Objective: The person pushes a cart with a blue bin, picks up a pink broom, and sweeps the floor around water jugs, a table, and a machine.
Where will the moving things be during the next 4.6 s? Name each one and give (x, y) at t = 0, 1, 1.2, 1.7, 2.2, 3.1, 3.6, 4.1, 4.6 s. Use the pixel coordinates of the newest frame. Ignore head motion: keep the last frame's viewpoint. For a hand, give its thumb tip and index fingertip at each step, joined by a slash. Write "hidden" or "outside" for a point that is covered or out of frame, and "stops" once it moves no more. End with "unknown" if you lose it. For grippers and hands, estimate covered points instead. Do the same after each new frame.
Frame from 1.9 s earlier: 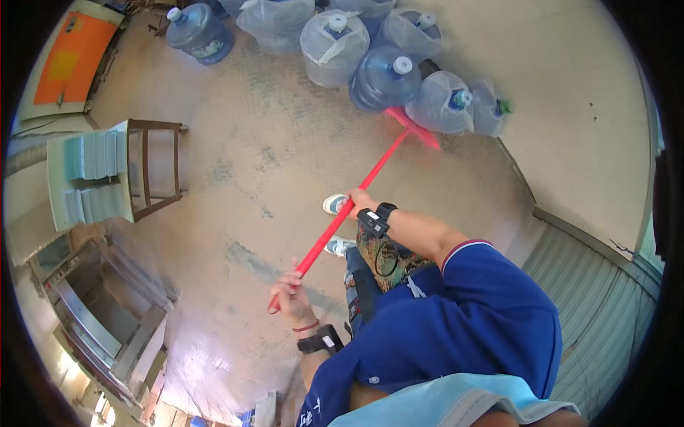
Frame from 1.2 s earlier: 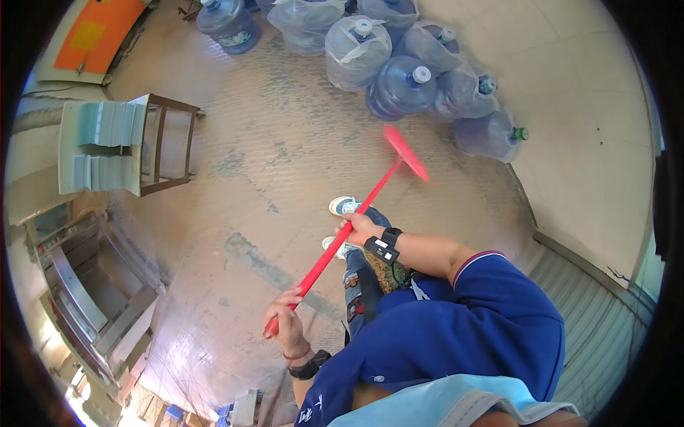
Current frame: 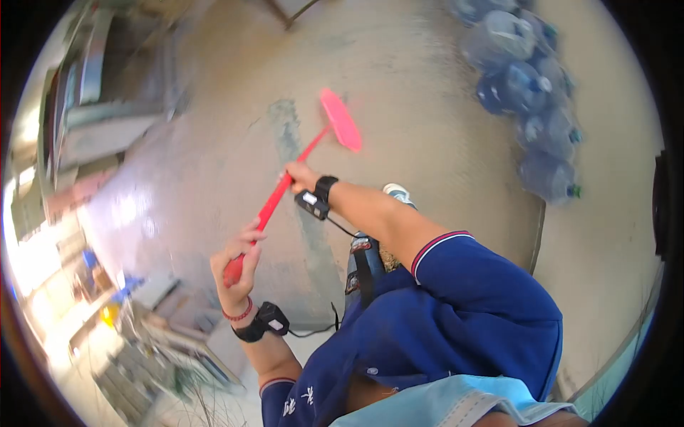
pink broom with red handle: (302, 158) (295, 239) (219, 261) (203, 259) (324, 107) (137, 80) outside outside outside
left hand: (260, 248)/(259, 252) (242, 306)/(240, 304) (204, 317)/(201, 313) (210, 327)/(203, 325) (266, 140)/(267, 136) (82, 126)/(81, 125) outside (309, 2)/(306, 4) (287, 21)/(288, 25)
right hand: (283, 170)/(283, 168) (327, 225)/(325, 225) (229, 241)/(232, 240) (222, 224)/(223, 229) (339, 106)/(340, 107) (166, 86)/(167, 102) outside outside (471, 30)/(471, 34)

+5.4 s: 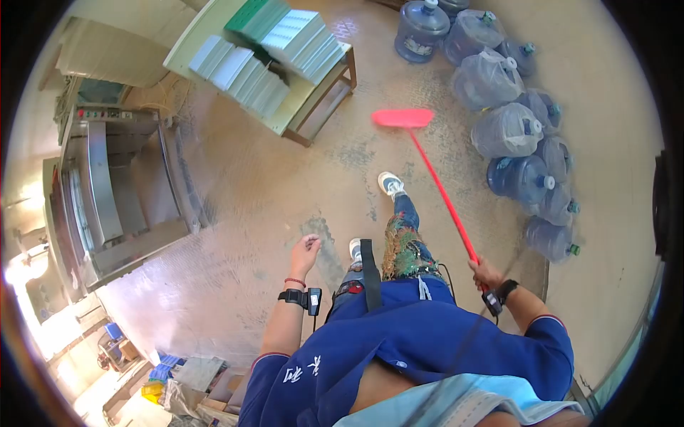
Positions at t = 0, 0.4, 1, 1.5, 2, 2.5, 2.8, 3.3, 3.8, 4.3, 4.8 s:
pink broom with red handle: (437, 179) (409, 224) (321, 274) (301, 301) (436, 243) (315, 289) (276, 326) (371, 298) (232, 373) (224, 359) (213, 302)
left hand: (318, 242)/(317, 238) (301, 299)/(299, 295) (325, 355)/(305, 341) (285, 394)/(294, 385) (402, 289)/(406, 286) (303, 358)/(302, 355) (304, 382)/(299, 381) (341, 345)/(340, 342) (230, 404)/(228, 402) (232, 399)/(229, 398) (195, 341)/(193, 338)
right hand: (470, 261)/(472, 263) (444, 293)/(445, 297) (311, 330)/(311, 333) (286, 332)/(283, 340) (433, 225)/(430, 226) (309, 280)/(308, 280) (274, 305)/(277, 308) (379, 270)/(379, 271) (237, 353)/(238, 354) (233, 335)/(237, 339) (233, 286)/(232, 287)

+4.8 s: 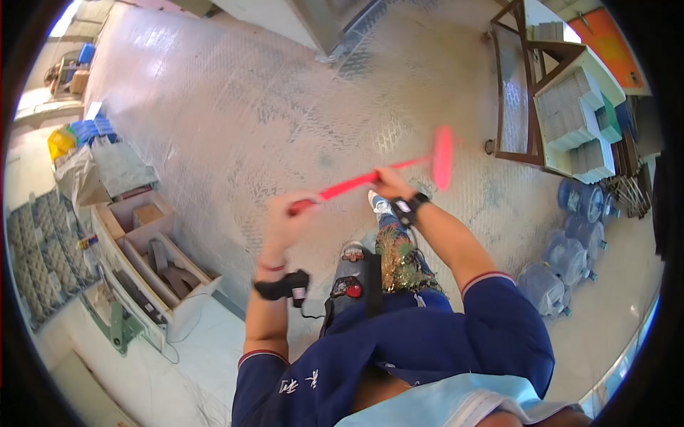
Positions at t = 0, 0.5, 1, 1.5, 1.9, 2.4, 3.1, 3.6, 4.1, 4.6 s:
pink broom with red handle: (372, 176) (271, 20) outside hidden outside outside hidden hidden hidden (598, 66)
wheeled rack cart with stacks of sheets: (556, 107) (556, 107) (555, 84) (554, 94) (550, 89) (548, 98) (543, 117) (547, 144) stops
left hand: (317, 209)/(319, 203) (262, 78)/(270, 57) outside unknown
right hand: (371, 173)/(371, 174) (315, 80)/(307, 93) (582, 52)/(592, 53) (572, 45)/(572, 49) (575, 50)/(573, 52) (577, 67)/(575, 66) (585, 105)/(584, 104) (574, 59)/(575, 64) outside (593, 60)/(591, 60)

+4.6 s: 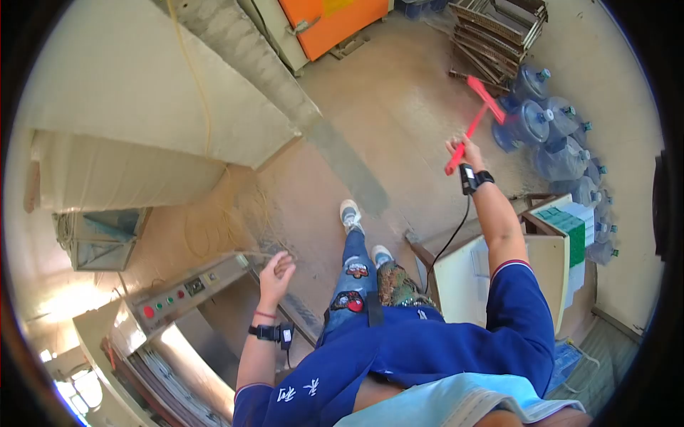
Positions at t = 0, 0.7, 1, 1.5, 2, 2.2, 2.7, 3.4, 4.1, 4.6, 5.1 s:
pink broom with red handle: (472, 126) (382, 111) (376, 53) (386, 116) (377, 102) (346, 85) (387, 164) (288, 206) (212, 235) (284, 228) (249, 225)
left hand: (292, 264)/(285, 250) (268, 203)/(268, 197) (268, 213)/(268, 208) (296, 234)/(295, 230) (290, 246)/(289, 243) (290, 274)/(289, 270) (284, 283)/(281, 281) (281, 324)/(280, 323) (287, 341)/(289, 339) (260, 332)/(259, 329) (230, 380)/(212, 387)
right hand: (460, 131)/(458, 135) (398, 148)/(397, 146) (378, 77)/(378, 81) (429, 167)/(432, 175) (423, 145)/(426, 157) (381, 111)/(385, 118) (475, 202)/(480, 208) (359, 201)/(359, 197) (247, 220)/(255, 218) (350, 242)/(359, 241) (296, 238)/(306, 240)

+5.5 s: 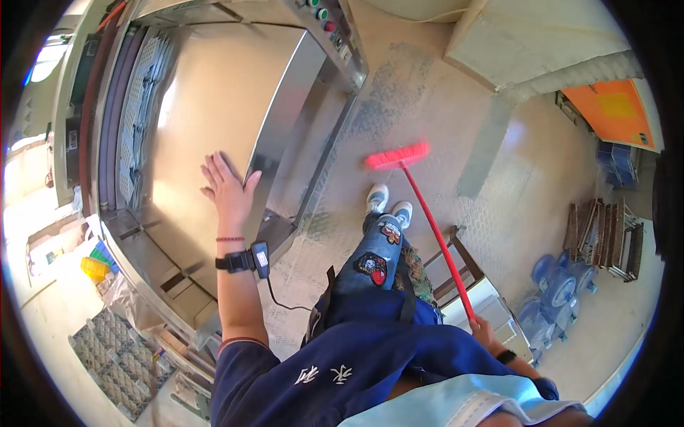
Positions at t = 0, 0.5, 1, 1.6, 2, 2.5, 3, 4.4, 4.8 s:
pink broom with red handle: (434, 226) (348, 199) (314, 208) (324, 169) (310, 231) (394, 300) (489, 226) (345, 238) (353, 324)
right hand: (472, 318)/(469, 321) (430, 269)/(431, 264) (345, 245)/(351, 251) (345, 212)/(346, 218) (359, 262)/(351, 274) (447, 388)/(426, 395) (493, 242)/(485, 254) (367, 291)/(367, 302) (365, 371)/(366, 374)

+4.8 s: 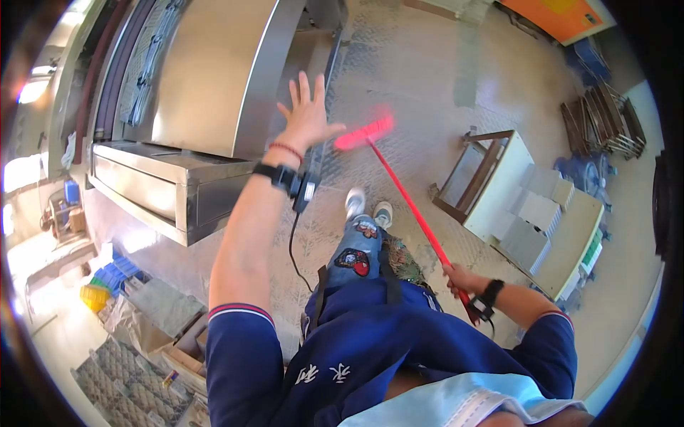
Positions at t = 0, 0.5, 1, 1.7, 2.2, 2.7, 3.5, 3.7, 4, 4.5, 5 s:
pink broom with red handle: (406, 197) (433, 171) (320, 230) (266, 318) (310, 301) (203, 321) (196, 343) (180, 336) (179, 329) (147, 283) (155, 266)
left hand: (340, 129)/(319, 77) (376, 269)/(374, 219) (277, 296)/(278, 284) (217, 384)/(220, 373) (264, 347)/(274, 350) (214, 374)/(217, 371) (180, 376)/(185, 376) (186, 374)/(188, 372) (169, 372)/(176, 370) (131, 317)/(138, 320) (130, 299)/(137, 303)
right hand: (444, 264)/(446, 275) (432, 196)/(426, 208) (303, 257)/(294, 269) (281, 296)/(279, 299) (319, 277)/(319, 277) (212, 303)/(214, 305) (211, 328)/(211, 327) (189, 321)/(190, 321) (191, 315)/(193, 315) (165, 276)/(165, 277) (174, 257)/(175, 259)

